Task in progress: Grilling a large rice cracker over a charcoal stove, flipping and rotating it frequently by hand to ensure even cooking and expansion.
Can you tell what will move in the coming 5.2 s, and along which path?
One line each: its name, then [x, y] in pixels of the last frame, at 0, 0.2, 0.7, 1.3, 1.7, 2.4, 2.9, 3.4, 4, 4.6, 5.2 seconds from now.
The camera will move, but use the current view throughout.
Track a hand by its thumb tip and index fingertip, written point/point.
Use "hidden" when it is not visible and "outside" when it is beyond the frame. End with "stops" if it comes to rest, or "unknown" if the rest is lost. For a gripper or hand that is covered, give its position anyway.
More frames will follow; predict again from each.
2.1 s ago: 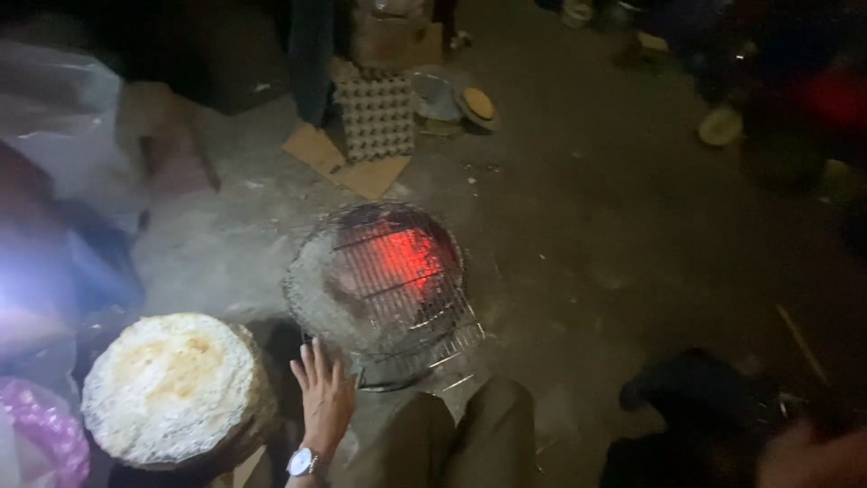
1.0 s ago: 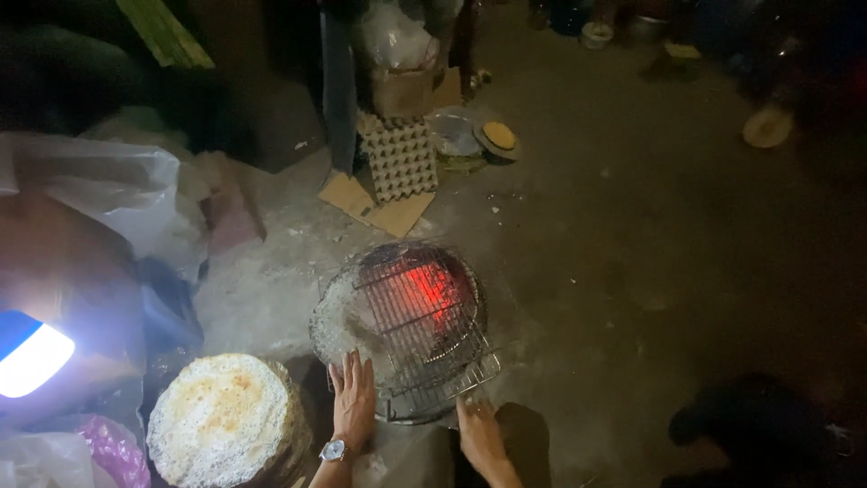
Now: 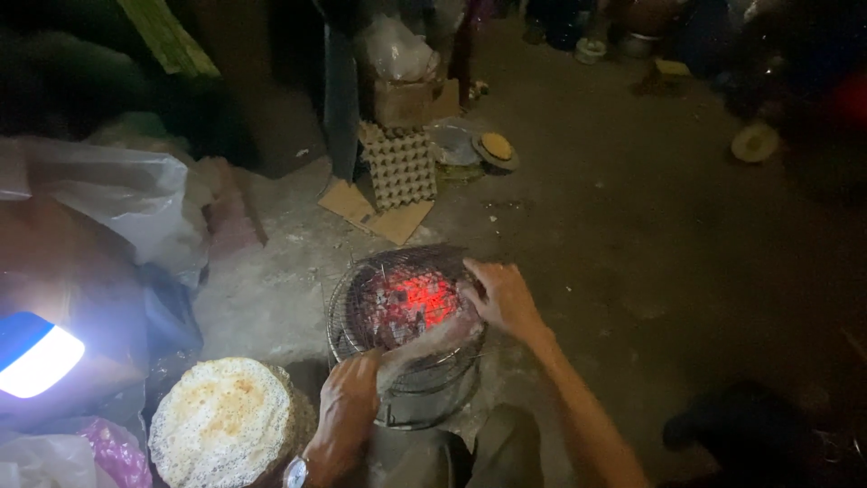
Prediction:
large round rice cracker: [423, 344] [415, 350] [410, 324] [411, 328] [411, 329] [413, 331] [411, 329] [412, 328] [428, 302] [402, 328] [396, 328]
wire grill rack with handle: [417, 258] [419, 252] [417, 303] [421, 321] [420, 322] [420, 324] [420, 323] [417, 312] [424, 237] [419, 315] [419, 322]
left hand: [370, 373]/[382, 355] [368, 365]/[372, 359] [390, 387]/[391, 375] [369, 416]/[366, 403] [384, 396]/[376, 365] [392, 383]/[384, 357] [391, 387]/[385, 357] [376, 372]/[386, 349] [384, 321]/[390, 317] [355, 338]/[352, 337] [327, 347]/[328, 356]
right hand: [461, 287]/[463, 262] [460, 260]/[460, 234] [454, 376]/[454, 334] [461, 423]/[457, 392] [460, 426]/[456, 395] [462, 431]/[456, 396] [462, 432]/[457, 396] [462, 398]/[468, 358] [460, 237]/[468, 201] [486, 416]/[470, 380] [470, 428]/[463, 396]

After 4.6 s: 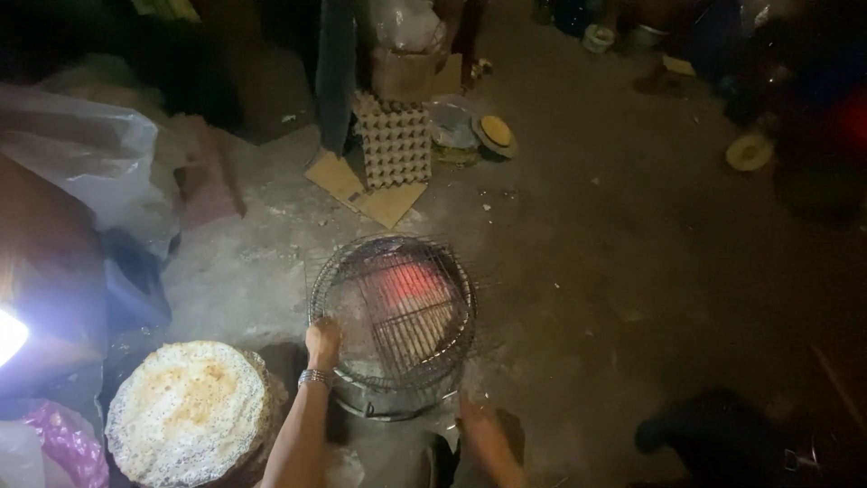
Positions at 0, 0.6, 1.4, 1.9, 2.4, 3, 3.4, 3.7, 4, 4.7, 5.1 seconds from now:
left hand: [339, 328]/[335, 327] [309, 340]/[309, 349] [322, 436]/[321, 441] [329, 438]/[322, 426] [342, 434]/[335, 408] [350, 422]/[345, 400] [359, 408]/[350, 387] [362, 397]/[351, 370] [361, 394]/[352, 362] [362, 381]/[358, 353] [353, 360]/[369, 331]
right hand: [474, 422]/[460, 383] [455, 431]/[449, 397] [444, 432]/[452, 391] [445, 434]/[452, 393] [449, 432]/[451, 394] [448, 433]/[451, 393] [440, 436]/[450, 391] [443, 433]/[448, 392] [448, 431]/[449, 388] [439, 435]/[447, 391] [462, 389]/[468, 350]

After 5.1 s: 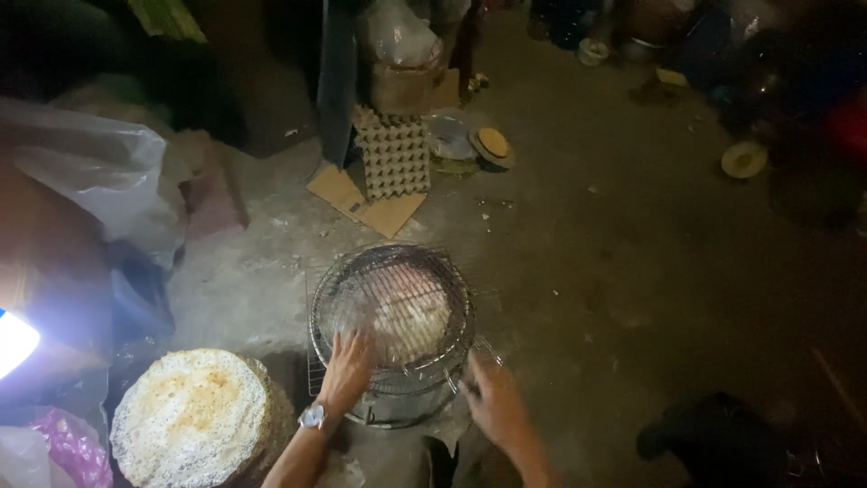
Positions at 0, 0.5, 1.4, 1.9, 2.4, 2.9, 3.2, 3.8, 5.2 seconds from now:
large round rice cracker: [387, 320] [411, 351] [394, 330] stops
wire grill rack with handle: [409, 304] [427, 242] [411, 321] stops
left hand: [357, 363]/[374, 335] [370, 326]/[360, 317] [371, 388]/[370, 387] [362, 406]/[361, 406] [358, 412]/[361, 415] [370, 408]/[365, 380] [377, 404]/[370, 373] [381, 404]/[375, 372] [386, 401]/[379, 369]
right hand: [465, 390]/[471, 351] [482, 244]/[492, 210] [465, 431]/[455, 391] [457, 435]/[455, 397] [450, 434]/[454, 397] [464, 436]/[456, 397] [456, 435]/[455, 396] [454, 434]/[453, 396] [448, 436]/[453, 395]

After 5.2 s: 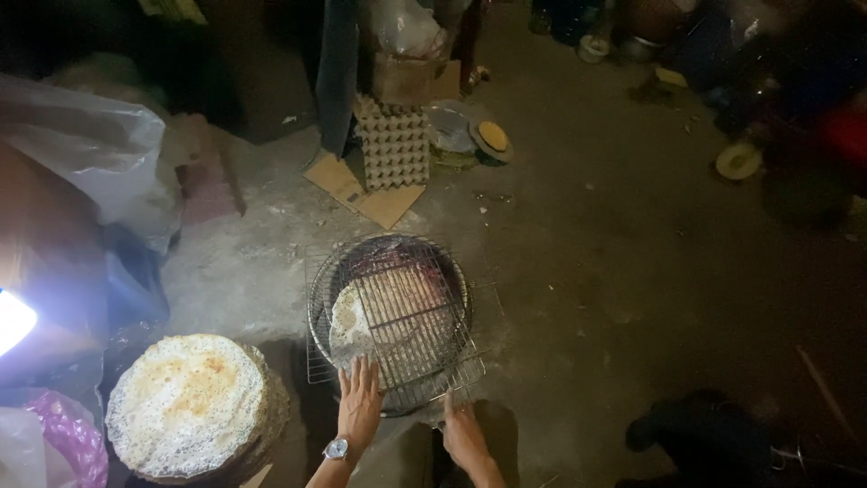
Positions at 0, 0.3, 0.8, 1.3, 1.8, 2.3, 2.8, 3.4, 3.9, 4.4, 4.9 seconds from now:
large round rice cracker: [392, 325] [391, 325] [439, 296] [394, 326] [388, 325] stops
wire grill rack with handle: [409, 314] [409, 313] [435, 250] [411, 288] [411, 315] stops
left hand: [383, 391]/[376, 359] [372, 388]/[378, 359] [398, 325]/[406, 321] [334, 333]/[336, 341] [323, 347]/[322, 344] [330, 393]/[332, 385] [343, 400]/[344, 395] [356, 402]/[357, 393] [362, 399]/[365, 381] stops
right hand: [443, 426]/[449, 387] [446, 425]/[454, 383] [490, 277]/[507, 239] [470, 341]/[482, 300] [455, 425]/[449, 389] stops

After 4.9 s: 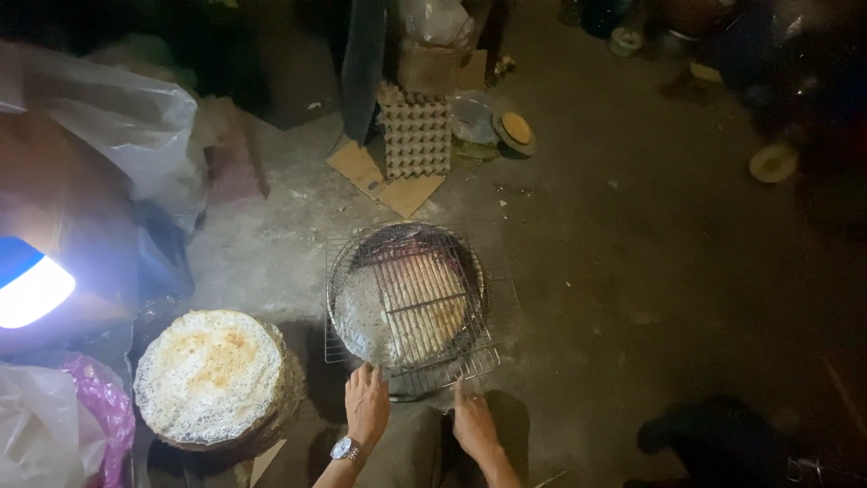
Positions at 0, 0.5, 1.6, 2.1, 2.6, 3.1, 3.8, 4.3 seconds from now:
wire grill rack with handle: [425, 302] [424, 302] [424, 302] [424, 304] [424, 303] [423, 302] [425, 288] [427, 269]
left hand: [383, 381]/[380, 370] [383, 384]/[378, 366] [387, 387]/[375, 365] [384, 388]/[374, 366] [386, 388]/[374, 365] [385, 389]/[373, 366] [415, 377]/[403, 342] [429, 356]/[432, 325]
right hand: [463, 414]/[460, 374] [466, 412]/[459, 376] [461, 412]/[459, 375] [456, 411]/[459, 374] [460, 410]/[458, 375] [457, 408]/[458, 372] [465, 367]/[476, 326] [474, 334]/[484, 289]

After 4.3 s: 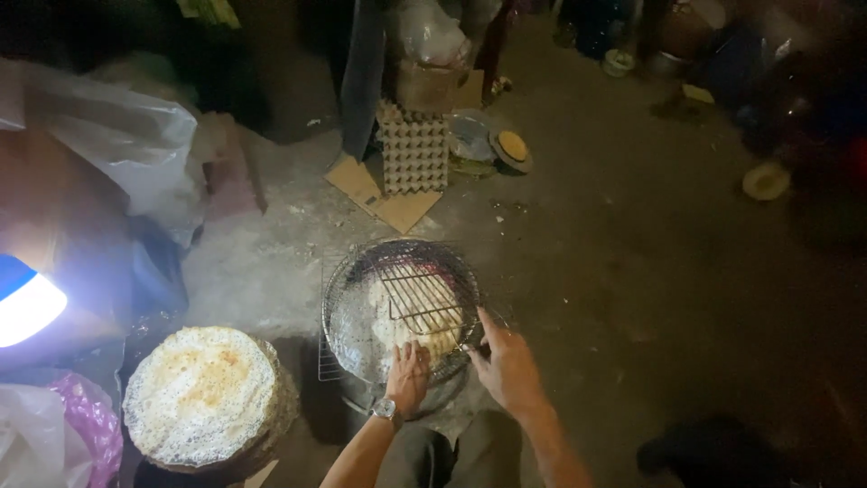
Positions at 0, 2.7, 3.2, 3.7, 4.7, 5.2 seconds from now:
wire grill rack with handle: [423, 290] [429, 319] [432, 322] [431, 320] [424, 319] [426, 314]
right hand: [469, 356]/[480, 310] [449, 436]/[451, 400] [451, 436]/[455, 400] [449, 438]/[458, 399] [446, 433]/[452, 396] [445, 427]/[460, 389]

